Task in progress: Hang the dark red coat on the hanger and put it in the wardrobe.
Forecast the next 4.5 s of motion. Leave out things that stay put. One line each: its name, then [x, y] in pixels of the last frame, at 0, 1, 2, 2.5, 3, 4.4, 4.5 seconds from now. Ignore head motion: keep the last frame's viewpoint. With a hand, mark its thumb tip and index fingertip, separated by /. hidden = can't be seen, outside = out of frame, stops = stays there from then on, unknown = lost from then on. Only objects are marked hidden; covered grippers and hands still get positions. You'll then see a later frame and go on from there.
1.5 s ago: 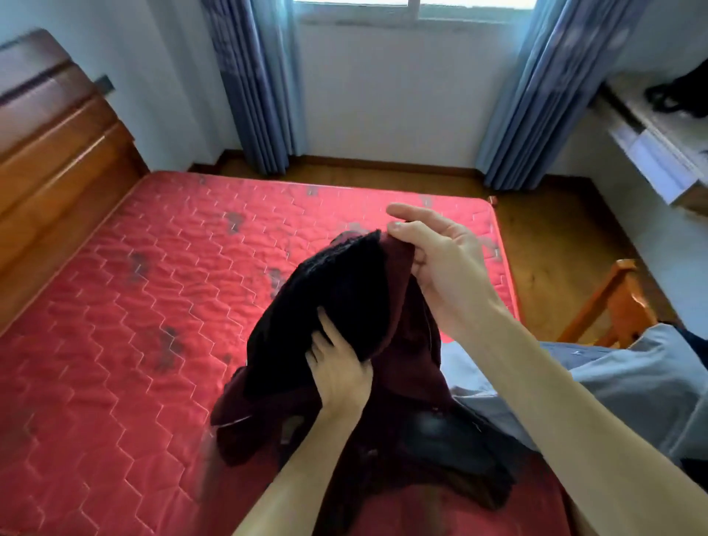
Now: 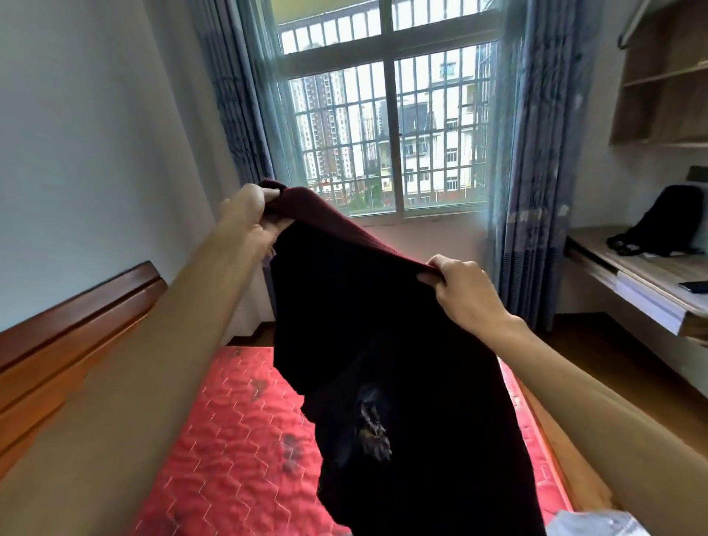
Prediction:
dark red coat: [398, 376] [402, 417] outside hidden hidden hidden hidden
left hand: [275, 205]/[274, 194] [391, 451]/[351, 382] [585, 482]/[569, 373] unknown
right hand: [422, 273]/[428, 276] [386, 234]/[383, 241] unknown

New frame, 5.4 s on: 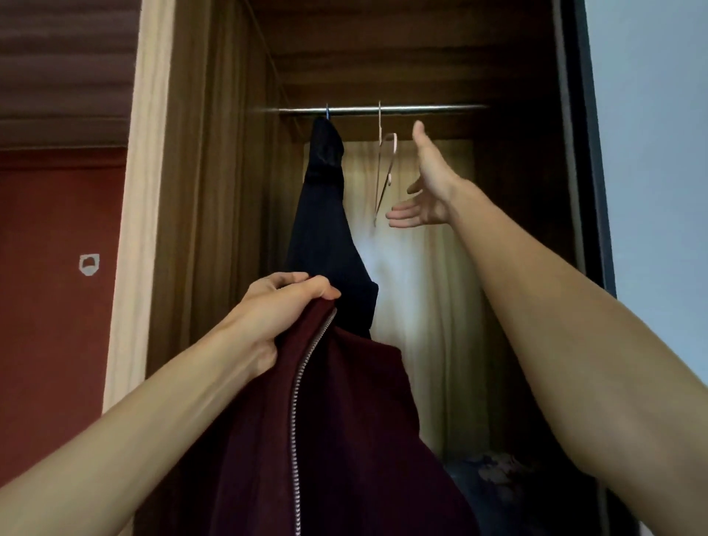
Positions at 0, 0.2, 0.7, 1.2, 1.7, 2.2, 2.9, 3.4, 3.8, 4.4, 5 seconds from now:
dark red coat: [332, 437] [311, 407] [310, 423] outside hidden hidden hidden hidden hidden hidden hidden
pink wire hanger: [385, 168] [372, 169] [373, 142] [515, 348] hidden hidden hidden hidden hidden hidden hidden
left hand: [342, 293]/[324, 278] [337, 298]/[327, 283] [334, 310]/[322, 288] [381, 416]/[361, 376] outside unknown
right hand: [415, 122]/[407, 174] [365, 133]/[373, 153] [408, 201]/[405, 188] [485, 287]/[503, 293] unknown

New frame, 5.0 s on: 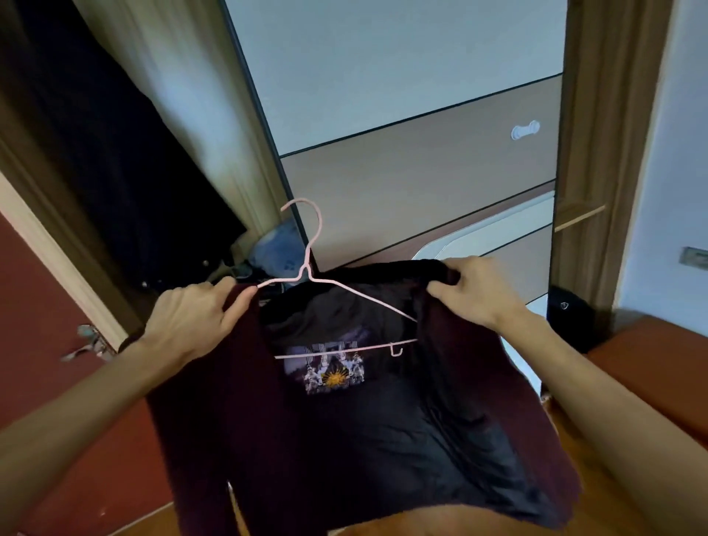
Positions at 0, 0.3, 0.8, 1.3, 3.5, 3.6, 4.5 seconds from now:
dark red coat: [354, 409] [336, 398] [312, 339] [227, 238] [166, 69] [168, 69] [160, 95]
pink wire hanger: [315, 304] [320, 265] [318, 202] [224, 127] outside outside outside
left hand: [253, 293]/[223, 300] [279, 272]/[247, 299] [247, 205]/[220, 235] [207, 143]/[214, 155] unknown
right hand: [434, 283]/[448, 290] [352, 296]/[359, 257] [381, 268]/[386, 249] [251, 166]/[266, 180] outside outside outside

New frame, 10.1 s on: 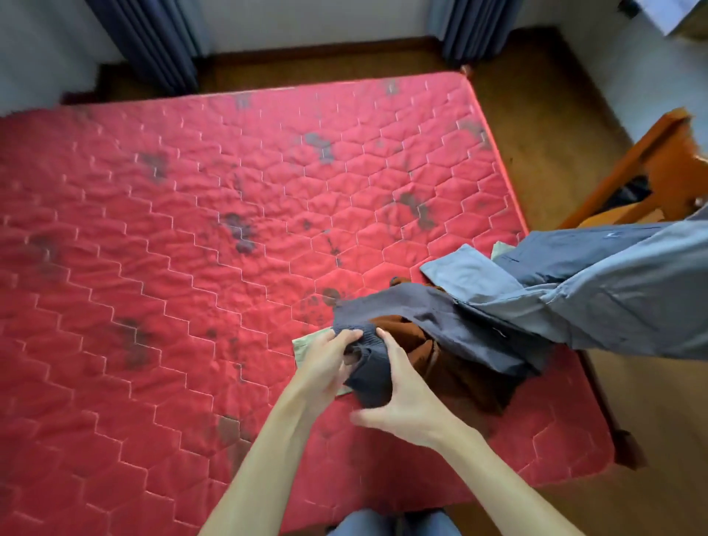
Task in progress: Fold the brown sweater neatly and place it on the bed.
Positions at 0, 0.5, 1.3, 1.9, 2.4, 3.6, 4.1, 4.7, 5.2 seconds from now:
brown sweater with blue trim: [415, 359] [460, 305] [425, 307] [97, 292] outside [194, 413] [194, 413] [153, 379] [139, 379]
left hand: [360, 338]/[369, 334] [412, 316]/[380, 198] unknown
right hand: [356, 413]/[371, 337] [587, 232]/[556, 162] unknown

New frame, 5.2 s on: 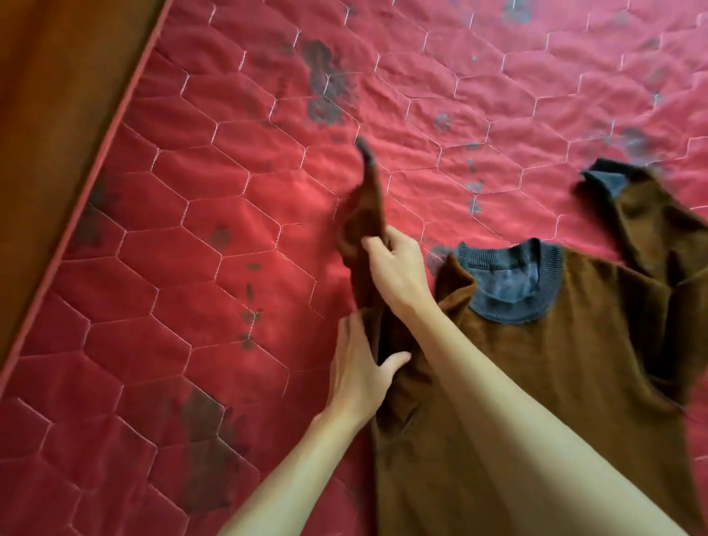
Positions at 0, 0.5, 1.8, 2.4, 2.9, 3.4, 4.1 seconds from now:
brown sweater with blue trim: [525, 392] [546, 426] [505, 411] [592, 427] [574, 426] [545, 418] [520, 411]
left hand: [406, 351]/[376, 313] [331, 450]/[308, 372] unknown
right hand: [368, 244]/[367, 256] [570, 370]/[563, 331] outside [662, 394]/[671, 387] [559, 444]/[569, 407] [540, 407]/[547, 385] [563, 379]/[571, 373]

